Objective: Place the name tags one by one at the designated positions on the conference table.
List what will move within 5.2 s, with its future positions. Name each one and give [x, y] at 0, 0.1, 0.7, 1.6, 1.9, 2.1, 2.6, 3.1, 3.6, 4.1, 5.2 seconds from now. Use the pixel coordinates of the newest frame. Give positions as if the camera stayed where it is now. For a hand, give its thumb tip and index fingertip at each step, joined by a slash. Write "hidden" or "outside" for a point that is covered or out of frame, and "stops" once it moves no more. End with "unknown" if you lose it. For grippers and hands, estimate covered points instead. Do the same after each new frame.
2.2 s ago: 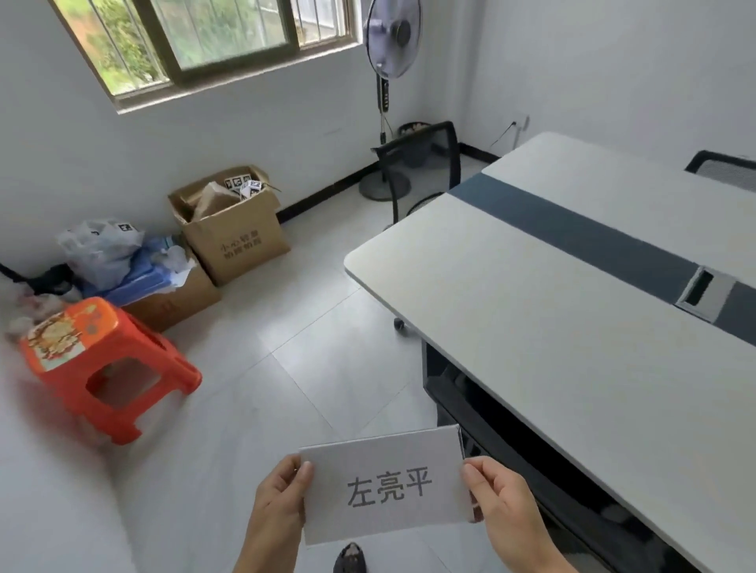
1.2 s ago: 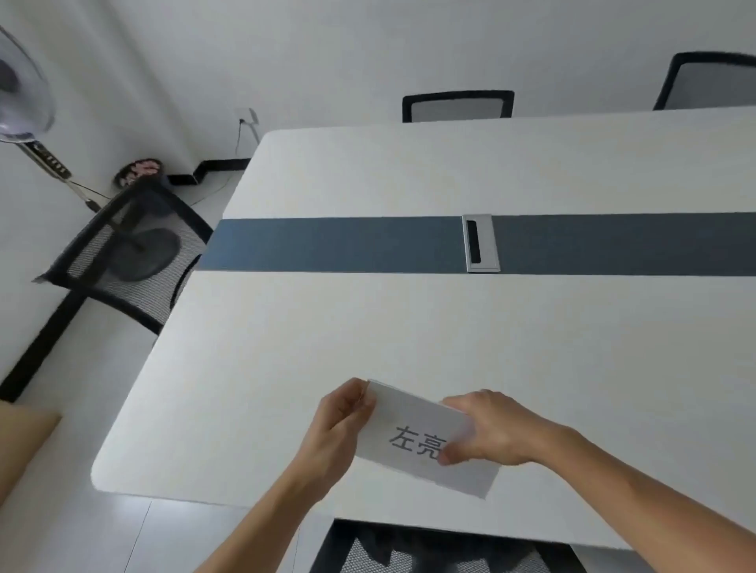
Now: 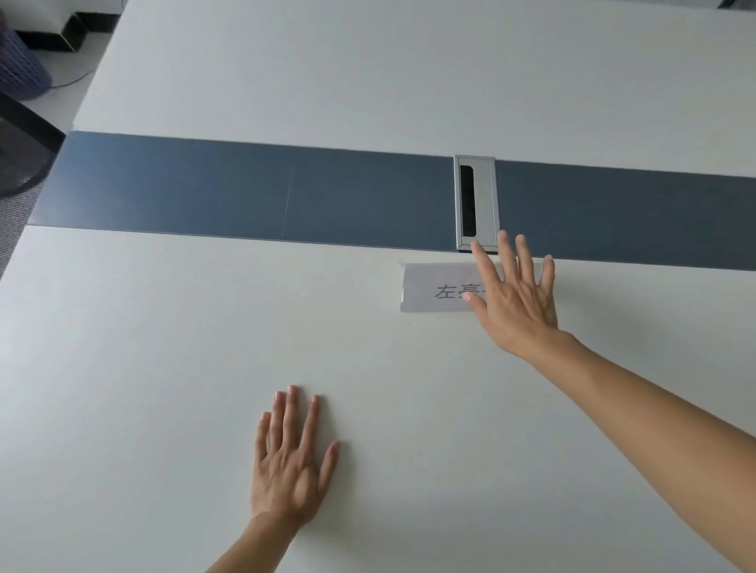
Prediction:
white name tag 左亮平: [463, 287] [457, 278] [451, 272] stops
left hand: [332, 440]/[308, 400] [331, 439]/[308, 401] [332, 443]/[310, 400] outside outside outside outside unknown
right hand: [469, 289]/[479, 239] [466, 277]/[473, 232] [463, 287]/[470, 232] outside outside unknown

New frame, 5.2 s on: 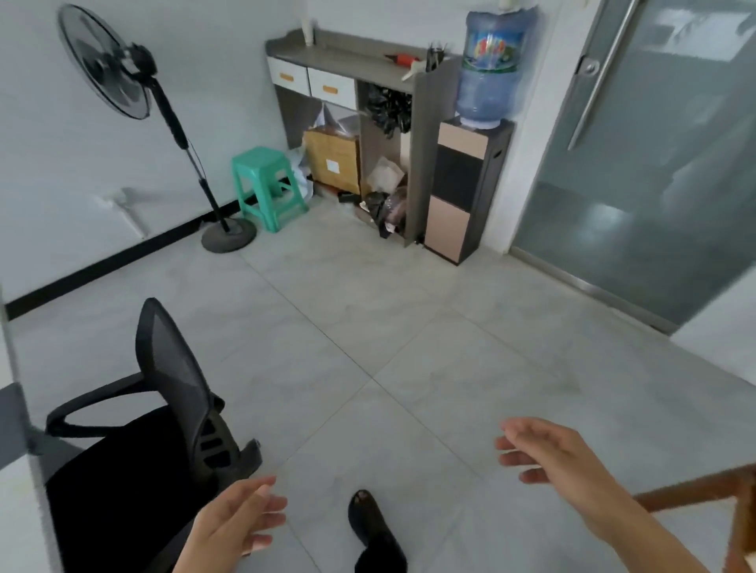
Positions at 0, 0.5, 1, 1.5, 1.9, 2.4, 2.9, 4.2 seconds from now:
left hand: [268, 489]/[282, 485] [216, 250]/[226, 249] [159, 194]/[166, 194] [65, 176]/[71, 176] outside/[1, 171] outside outside outside
right hand: [511, 428]/[499, 428] [376, 233]/[371, 235] [275, 156]/[271, 159] [173, 138]/[172, 142] [97, 140]/[95, 144] outside outside outside

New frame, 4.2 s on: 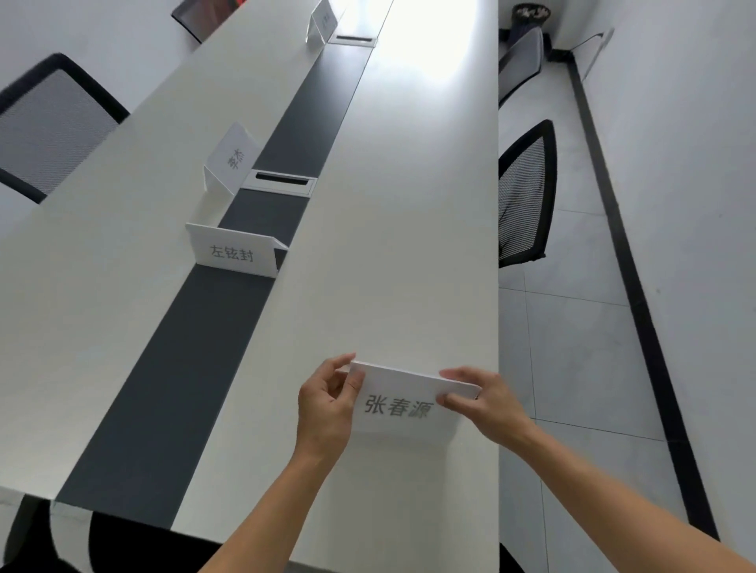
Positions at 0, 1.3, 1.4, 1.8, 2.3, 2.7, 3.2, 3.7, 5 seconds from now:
white name tag 张春源: [402, 404] [318, 488] [319, 488] [337, 452] [505, 421] [601, 395] [527, 212] [466, 170] [356, 205]
white name tag 李国杰: hidden [397, 418] [398, 414] [439, 353] [651, 345] outside [701, 164] [576, 105] [457, 93]
left hand: [360, 366]/[362, 356] [273, 425]/[277, 417] [274, 425]/[277, 418] [278, 398]/[285, 390] [479, 365]/[478, 359] [602, 336]/[600, 332] [517, 155]/[526, 149] [465, 110]/[465, 105] [349, 183]/[350, 176]
right hand: [436, 398]/[437, 378] [444, 414]/[432, 401] [442, 400]/[435, 399] [510, 363]/[484, 358] outside/[696, 343] outside outside/[743, 156] [610, 77]/[601, 91] [467, 48]/[460, 92]

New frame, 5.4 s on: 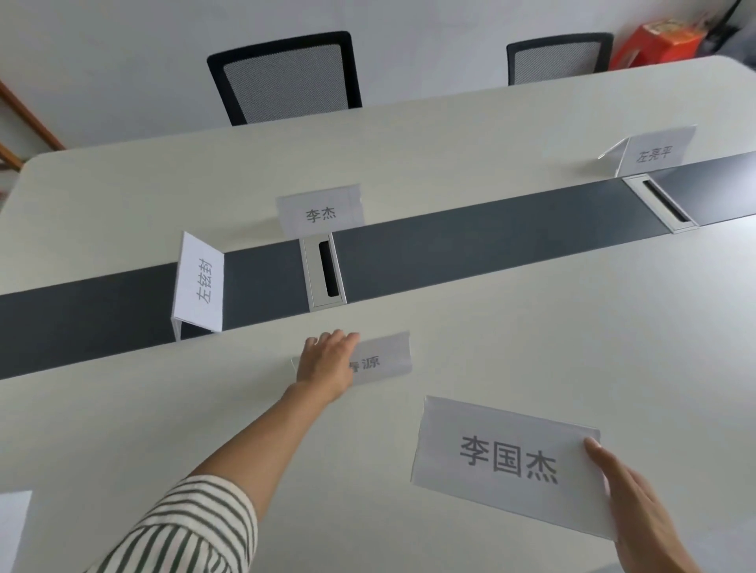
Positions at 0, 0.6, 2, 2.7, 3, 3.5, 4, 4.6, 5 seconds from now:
white name tag 张春源: [358, 359] [351, 318] [346, 312] stops
white name tag 李国杰: [512, 463] [517, 456] outside outside outside outside outside [754, 254] [749, 239]
left hand: [349, 365]/[355, 338] [333, 321]/[345, 290] outside outside outside outside outside/[746, 351] outside/[727, 355] outside/[728, 355]
right hand: [581, 439]/[565, 455] [581, 427]/[574, 453] outside outside outside outside outside outside outside

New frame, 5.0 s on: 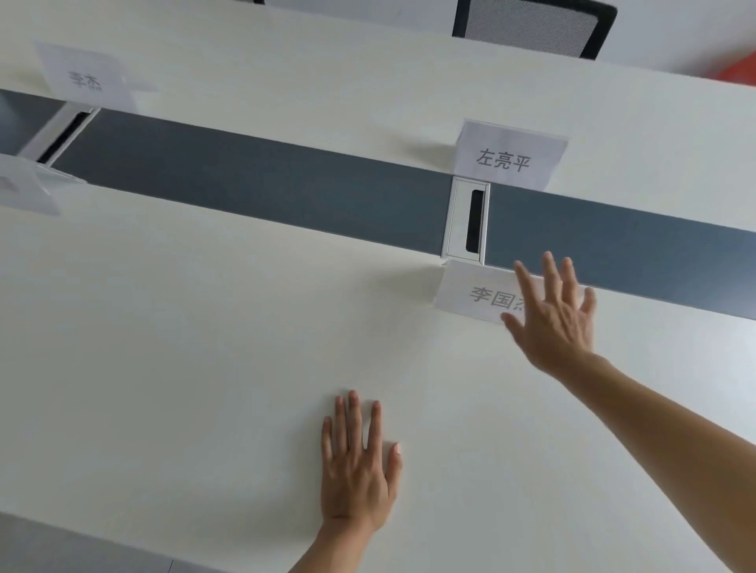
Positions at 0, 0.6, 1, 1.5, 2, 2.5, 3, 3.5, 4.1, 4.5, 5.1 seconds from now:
left hand: [392, 445]/[371, 412] [392, 443]/[372, 414] [392, 442]/[372, 413] outside outside unknown
right hand: [505, 314]/[525, 264] [495, 310]/[517, 256] [560, 404]/[556, 394] outside outside outside outside outside outside outside outside

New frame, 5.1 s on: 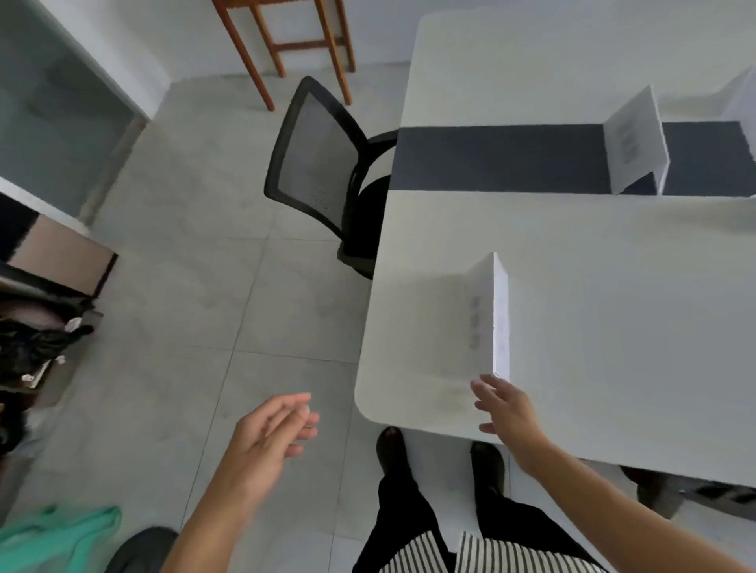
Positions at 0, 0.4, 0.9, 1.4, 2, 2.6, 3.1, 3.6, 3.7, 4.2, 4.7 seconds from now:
white name tag 余世芬: [488, 317] [485, 317] [612, 484] outside hidden hidden hidden hidden hidden hidden hidden
left hand: [301, 408]/[313, 399] [258, 351]/[271, 347] [378, 374]/[398, 377] outside outside unknown
right hand: [472, 383]/[474, 381] [480, 365]/[472, 386] [732, 572]/[681, 572] outside unknown

